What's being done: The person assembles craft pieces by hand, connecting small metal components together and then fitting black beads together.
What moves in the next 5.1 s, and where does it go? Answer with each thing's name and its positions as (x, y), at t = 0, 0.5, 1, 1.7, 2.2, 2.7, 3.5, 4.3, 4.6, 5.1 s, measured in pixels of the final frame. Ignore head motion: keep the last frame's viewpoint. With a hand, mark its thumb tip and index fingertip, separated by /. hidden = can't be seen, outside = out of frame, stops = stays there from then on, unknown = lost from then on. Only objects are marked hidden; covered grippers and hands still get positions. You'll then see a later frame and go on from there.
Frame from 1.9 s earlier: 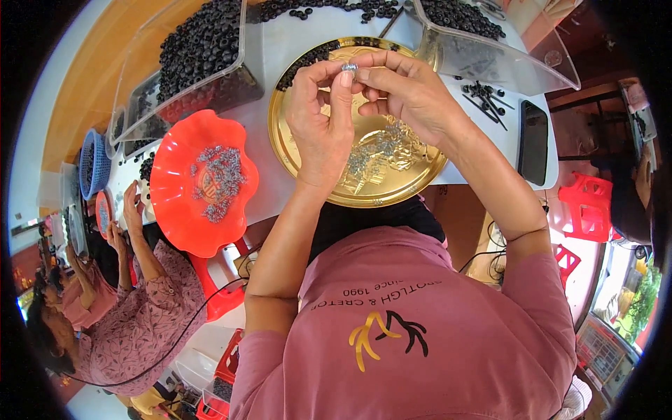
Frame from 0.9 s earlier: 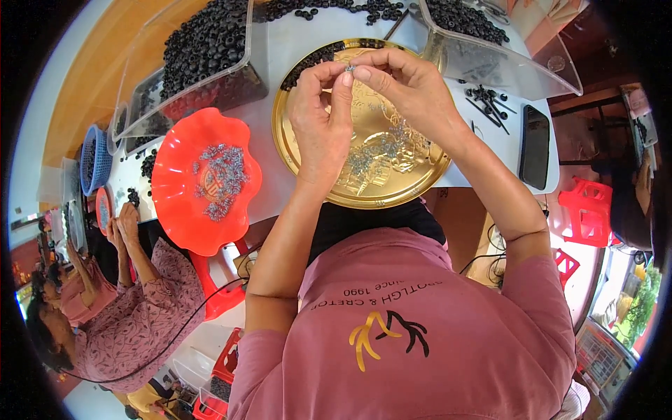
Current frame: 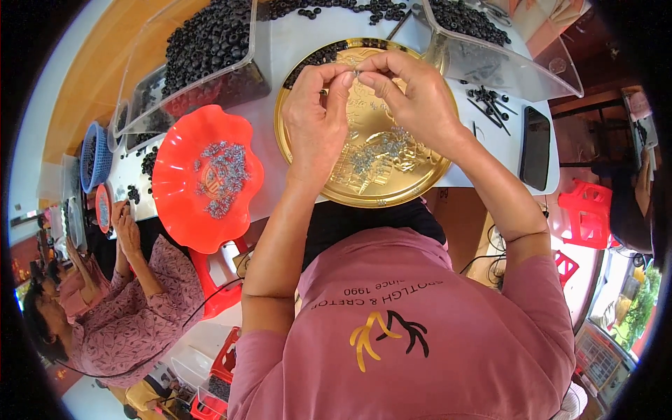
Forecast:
small silver metal spring cluster: (356, 71) (359, 70) (361, 76) (361, 78) (364, 89) (365, 80) (365, 76) (367, 85) (364, 88) (366, 81)
left hand: (349, 78)/(345, 71) (354, 84)/(350, 72) (355, 85)/(351, 84) (360, 86)/(355, 74) (361, 95)/(365, 106) (363, 89)/(357, 81) (358, 83)/(358, 80) (358, 77)/(368, 95) (351, 75)/(364, 101) (357, 83)/(360, 74)
right hand: (365, 78)/(365, 68) (367, 72)/(368, 78) (371, 79)/(371, 73) (371, 72)/(366, 84) (372, 87)/(367, 88) (375, 76)/(369, 81) (372, 78)/(369, 75) (378, 88)/(370, 75) (377, 94)/(368, 80) (372, 79)/(365, 61)

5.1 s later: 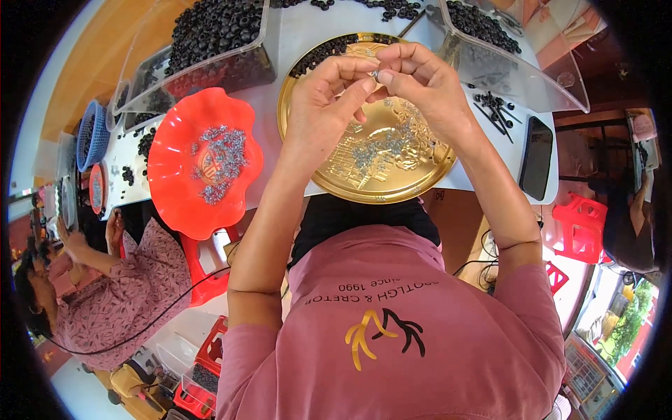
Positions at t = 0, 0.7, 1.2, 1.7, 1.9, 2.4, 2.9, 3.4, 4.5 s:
small silver metal spring cluster: (375, 75) (375, 84) (379, 75) (377, 76) (377, 78) (378, 78) (372, 82) (379, 83) (378, 93)
left hand: (366, 76)/(370, 67) (375, 93)/(371, 86) (377, 86)/(371, 73) (374, 86)/(370, 78) (370, 84)/(370, 82) (378, 86)/(376, 95) (367, 91)/(369, 79) (371, 90)/(369, 79) (370, 97)/(374, 86)
right hand: (382, 73)/(376, 55) (380, 79)/(374, 58) (385, 65)/(381, 55) (384, 76)/(384, 56) (387, 81)/(384, 59) (387, 81)/(377, 71) (386, 78)/(376, 74) (391, 71)/(383, 87) (388, 89)/(385, 98)

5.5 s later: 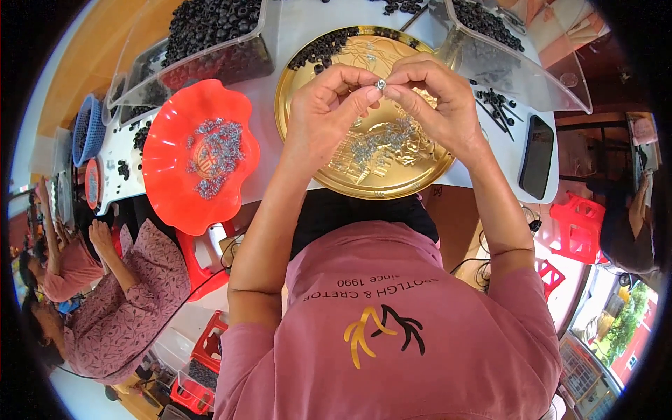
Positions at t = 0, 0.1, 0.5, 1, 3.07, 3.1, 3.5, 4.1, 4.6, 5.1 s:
left hand: (375, 91)/(373, 82) (377, 93)/(374, 83) (370, 90)/(368, 78) (379, 85)/(378, 79) (369, 81)/(363, 83) (370, 81)/(363, 85) (369, 78)/(368, 100) (377, 84)/(375, 89) (374, 86)/(372, 78) (375, 93)/(375, 84)
right hand: (391, 90)/(392, 78) (389, 91)/(393, 79) (384, 88)/(381, 81) (392, 80)/(387, 70) (383, 86)/(379, 52) (383, 86)/(379, 53) (388, 87)/(383, 52) stops

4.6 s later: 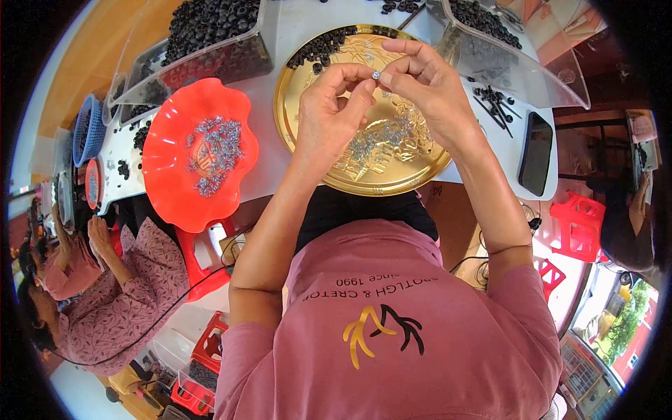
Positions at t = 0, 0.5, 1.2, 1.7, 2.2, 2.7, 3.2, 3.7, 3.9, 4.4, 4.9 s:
right hand: (385, 75)/(384, 48) (385, 84)/(384, 51) (385, 83)/(383, 44) (388, 85)/(382, 45) (387, 88)/(378, 53) (382, 84)/(375, 64) (381, 79)/(382, 45) (380, 81)/(375, 52) (379, 80)/(381, 46) stops

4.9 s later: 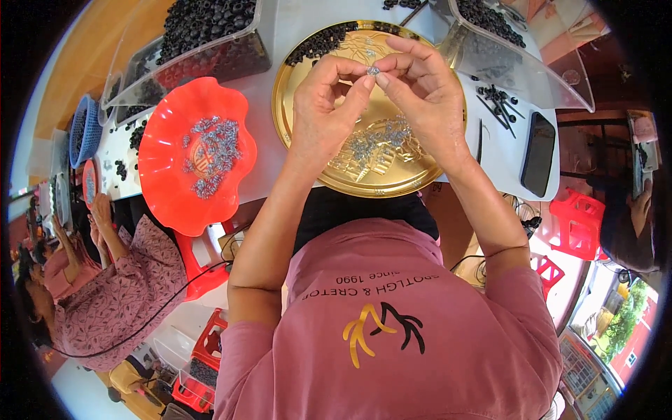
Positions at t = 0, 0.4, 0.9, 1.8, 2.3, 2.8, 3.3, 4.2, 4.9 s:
left hand: (371, 79)/(368, 73) (364, 82)/(361, 72) (363, 83)/(360, 74) (358, 77)/(355, 73) (348, 105)/(347, 103) (355, 105)/(352, 104) (355, 99)/(354, 96) (355, 102)/(353, 97) (358, 105)/(356, 102)
right hand: (382, 77)/(388, 46) (382, 65)/(380, 70) (375, 69)/(369, 77) (384, 65)/(382, 64) (386, 61)/(386, 56) (385, 66)/(386, 59) (373, 70)/(375, 68) (397, 65)/(397, 58) (384, 55)/(384, 48)

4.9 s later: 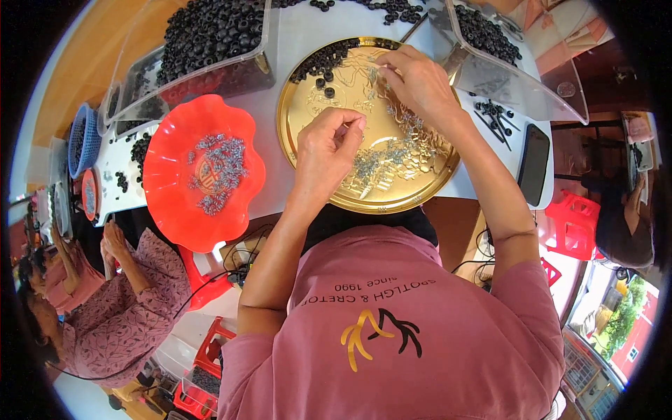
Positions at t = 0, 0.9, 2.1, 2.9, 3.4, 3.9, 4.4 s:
black bead: (329, 77) (329, 77) (329, 77) (329, 77) (329, 77) (336, 78) (358, 113)
left hand: (361, 124)/(359, 121) (367, 131)/(365, 127) (360, 153)/(358, 149) (355, 164)/(354, 159) (357, 160)/(357, 153) (350, 143)/(347, 131) (354, 127)/(352, 108)
right hand: (385, 72)/(385, 64) (382, 86)/(382, 81) (411, 134)/(408, 128) (420, 140)/(420, 135) (372, 100)/(366, 93) (346, 84)/(341, 75) (369, 118)/(362, 102)

